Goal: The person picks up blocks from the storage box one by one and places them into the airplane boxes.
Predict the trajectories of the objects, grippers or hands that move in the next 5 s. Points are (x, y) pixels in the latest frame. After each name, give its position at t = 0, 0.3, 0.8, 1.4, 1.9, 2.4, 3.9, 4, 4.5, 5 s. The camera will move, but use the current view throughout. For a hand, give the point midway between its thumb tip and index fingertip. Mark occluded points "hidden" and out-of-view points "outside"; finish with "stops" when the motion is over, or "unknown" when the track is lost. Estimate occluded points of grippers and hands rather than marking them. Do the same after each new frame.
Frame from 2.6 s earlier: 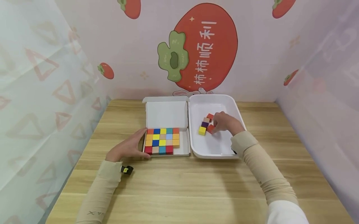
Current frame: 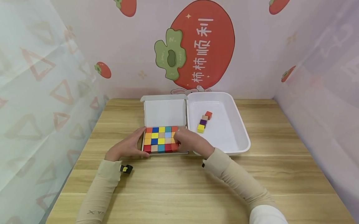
red-orange cube block: (209, 114) (209, 114) (209, 114) (209, 114) (208, 115) (210, 113) (174, 124) (173, 125) (174, 128) (174, 131)
left hand: (147, 141) (147, 141) (147, 141) (147, 141) (147, 141) (147, 140) (140, 145) stops
right hand: (175, 149) (175, 148) (187, 124) (213, 112) (209, 115) (211, 114) (173, 125) (172, 127) (172, 130) (174, 132)

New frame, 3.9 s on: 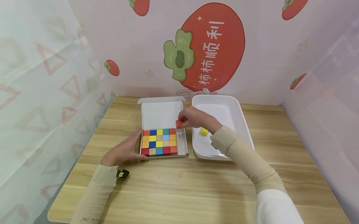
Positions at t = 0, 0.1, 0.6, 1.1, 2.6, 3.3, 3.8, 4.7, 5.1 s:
natural wood cube block: hidden hidden hidden hidden (210, 120) (211, 117) (204, 119) (181, 134) (180, 135)
right hand: (178, 126) (177, 128) (176, 131) (178, 133) (211, 123) (211, 120) (203, 121) (181, 137) (179, 137)

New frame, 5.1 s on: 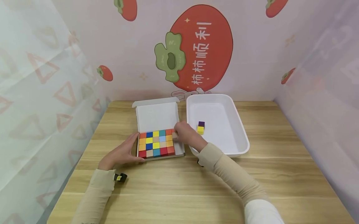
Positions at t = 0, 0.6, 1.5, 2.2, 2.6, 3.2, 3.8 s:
purple cube block: (201, 124) (201, 124) (201, 124) (201, 124) (201, 121) (191, 124) (178, 135)
right hand: (174, 137) (174, 137) (200, 121) (202, 126) (201, 122) (192, 125) (177, 136)

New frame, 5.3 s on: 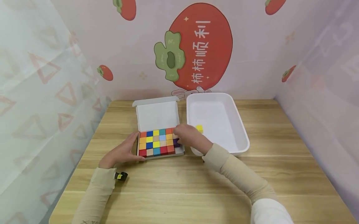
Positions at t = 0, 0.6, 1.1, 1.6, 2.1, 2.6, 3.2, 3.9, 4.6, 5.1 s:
yellow cube block: (200, 129) (200, 129) (199, 129) (196, 125) (188, 130) (178, 141) (176, 145) (177, 146) (177, 147) (180, 144)
right hand: (176, 140) (197, 126) (200, 130) (197, 127) (189, 133) (179, 144) (177, 148) (179, 148) (177, 147) (193, 137)

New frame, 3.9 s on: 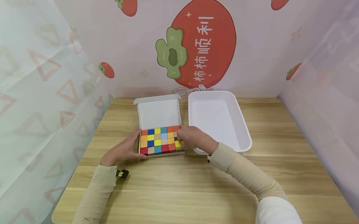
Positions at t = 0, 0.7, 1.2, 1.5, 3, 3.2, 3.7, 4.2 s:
white cardboard mailer box: (160, 126) (160, 126) (160, 126) (160, 127) (160, 122) (160, 119) (159, 110) (160, 104)
right hand: (180, 147) (178, 146) (195, 135) (221, 131) (239, 135) (239, 135) unknown

